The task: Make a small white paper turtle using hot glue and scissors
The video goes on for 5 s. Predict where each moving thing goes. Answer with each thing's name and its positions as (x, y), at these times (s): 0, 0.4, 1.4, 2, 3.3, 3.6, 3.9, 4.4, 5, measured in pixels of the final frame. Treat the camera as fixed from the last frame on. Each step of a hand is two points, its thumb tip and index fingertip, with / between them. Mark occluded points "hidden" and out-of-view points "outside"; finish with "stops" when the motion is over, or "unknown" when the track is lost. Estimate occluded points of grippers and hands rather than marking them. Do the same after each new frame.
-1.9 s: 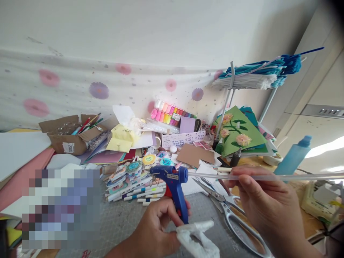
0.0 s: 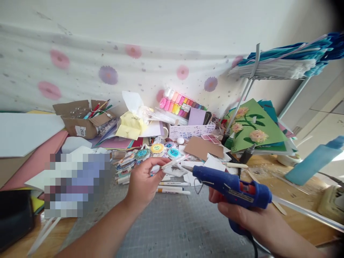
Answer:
blue hot glue gun: (235, 192) (231, 198) (242, 202) (240, 205) (195, 174) (183, 167) (183, 168) (185, 171) (236, 176)
long clear glue stick: (306, 211) (308, 213) (325, 229) (328, 229) (305, 240) (280, 227) (292, 217) (259, 212) (333, 227)
white paper turtle shell: (173, 168) (177, 173) (180, 178) (180, 179) (213, 237) (202, 211) (207, 221) (206, 221) (185, 193)
left hand: (167, 168)/(166, 165) (171, 172)/(171, 171) (174, 175)/(174, 174) (171, 174)/(174, 177) (211, 244)/(191, 229) (202, 225)/(186, 215) (204, 229)/(186, 219) (206, 243)/(189, 220) (184, 192)/(176, 190)
right hand: (218, 202)/(214, 200) (218, 211)/(216, 207) (226, 216)/(226, 214) (231, 221)/(228, 221) (189, 180)/(183, 182) (215, 184)/(215, 166) (222, 184)/(225, 182) (193, 175)/(186, 180) (221, 184)/(217, 181)

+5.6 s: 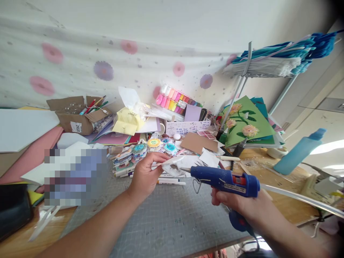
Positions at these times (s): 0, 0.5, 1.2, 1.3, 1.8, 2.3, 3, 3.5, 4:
blue hot glue gun: (230, 183) (226, 183) (232, 185) (231, 185) (234, 189) (232, 189) (227, 187) (242, 177) (191, 166)
long clear glue stick: (301, 199) (294, 198) (304, 204) (304, 205) (305, 207) (303, 207) (300, 209) (326, 207) (302, 199)
white paper turtle shell: (174, 166) (173, 165) (174, 170) (174, 170) (173, 171) (174, 173) (173, 174) (171, 165) (199, 204)
left hand: (169, 164)/(167, 162) (167, 164)/(166, 162) (169, 166)/(168, 164) (169, 166)/(168, 165) (169, 167)/(168, 165) (170, 168)/(169, 165) (170, 168)/(169, 166) (172, 168)/(167, 161) (205, 208)/(192, 198)
right hand: (214, 192)/(216, 197) (211, 192)/(212, 193) (215, 195)/(217, 196) (215, 196)/(213, 196) (216, 201)/(216, 197) (214, 202)/(218, 203) (212, 194)/(210, 190) (225, 183)/(221, 183) (201, 161)/(184, 171)

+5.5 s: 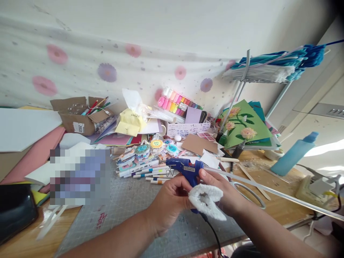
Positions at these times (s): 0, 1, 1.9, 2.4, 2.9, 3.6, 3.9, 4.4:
blue hot glue gun: (187, 170) (244, 177) (235, 185) (239, 188) (241, 191) (240, 188) (241, 188) (226, 193)
white paper turtle shell: (206, 201) (180, 169) (179, 169) (179, 169) (178, 168) (180, 172) stops
left hand: (205, 203)/(193, 198) (175, 165)/(173, 164) (174, 165)/(173, 164) (173, 165)/(173, 164) (172, 165)/(173, 163) (174, 167)/(174, 166) (174, 167)/(174, 167) (172, 165)/(176, 167)
right hand: (198, 172)/(194, 184) (229, 186)/(224, 187) (220, 194)/(216, 190) (222, 196)/(223, 200) (223, 198)/(229, 206) (223, 195)/(225, 199) (223, 195)/(223, 198) (214, 199)/(224, 207)

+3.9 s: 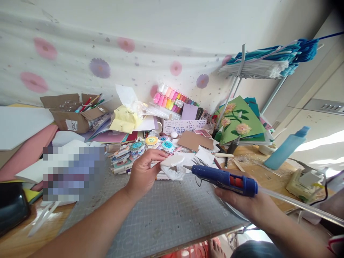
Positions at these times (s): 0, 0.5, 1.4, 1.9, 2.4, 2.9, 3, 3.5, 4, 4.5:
blue hot glue gun: (228, 181) (214, 185) (228, 185) (287, 163) (273, 166) (262, 169) stops
long clear glue stick: (301, 205) (288, 214) (306, 211) outside outside (324, 185) stops
white paper turtle shell: (173, 167) (174, 165) (172, 163) (166, 159) (169, 159) (174, 165) (177, 169) (182, 177) (185, 180) (186, 176)
left hand: (167, 163)/(166, 162) (165, 161)/(168, 163) (164, 161)/(165, 160) (164, 157)/(158, 151) (168, 161)/(161, 155) (170, 163)/(166, 159) (173, 166)/(169, 163) (177, 175)/(176, 172) (177, 182)/(182, 178) (178, 182)/(181, 173)
right hand: (213, 188)/(214, 191) (204, 192)/(213, 199) (215, 193)/(221, 197) (273, 160)/(273, 166) unknown

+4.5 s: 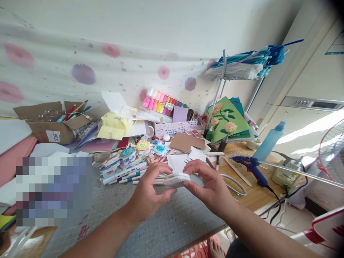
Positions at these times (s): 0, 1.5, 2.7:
white paper turtle shell: (177, 179) (182, 179) (184, 180)
left hand: (171, 186)/(173, 177) (167, 169)/(169, 179) (128, 211)/(132, 234)
right hand: (184, 182)/(185, 179) (181, 179)/(183, 167) (186, 182)/(186, 172)

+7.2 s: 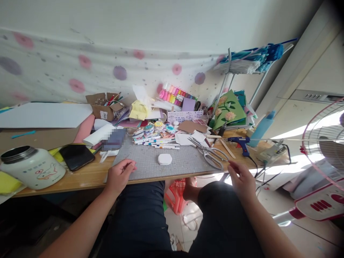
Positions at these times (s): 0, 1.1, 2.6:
white paper turtle shell: (164, 159) (164, 159) (166, 140)
left hand: (135, 162)/(136, 164) (151, 151)/(153, 153) (160, 142)/(159, 145)
right hand: (229, 165)/(228, 161) (170, 169)/(166, 154) (167, 134)/(169, 131)

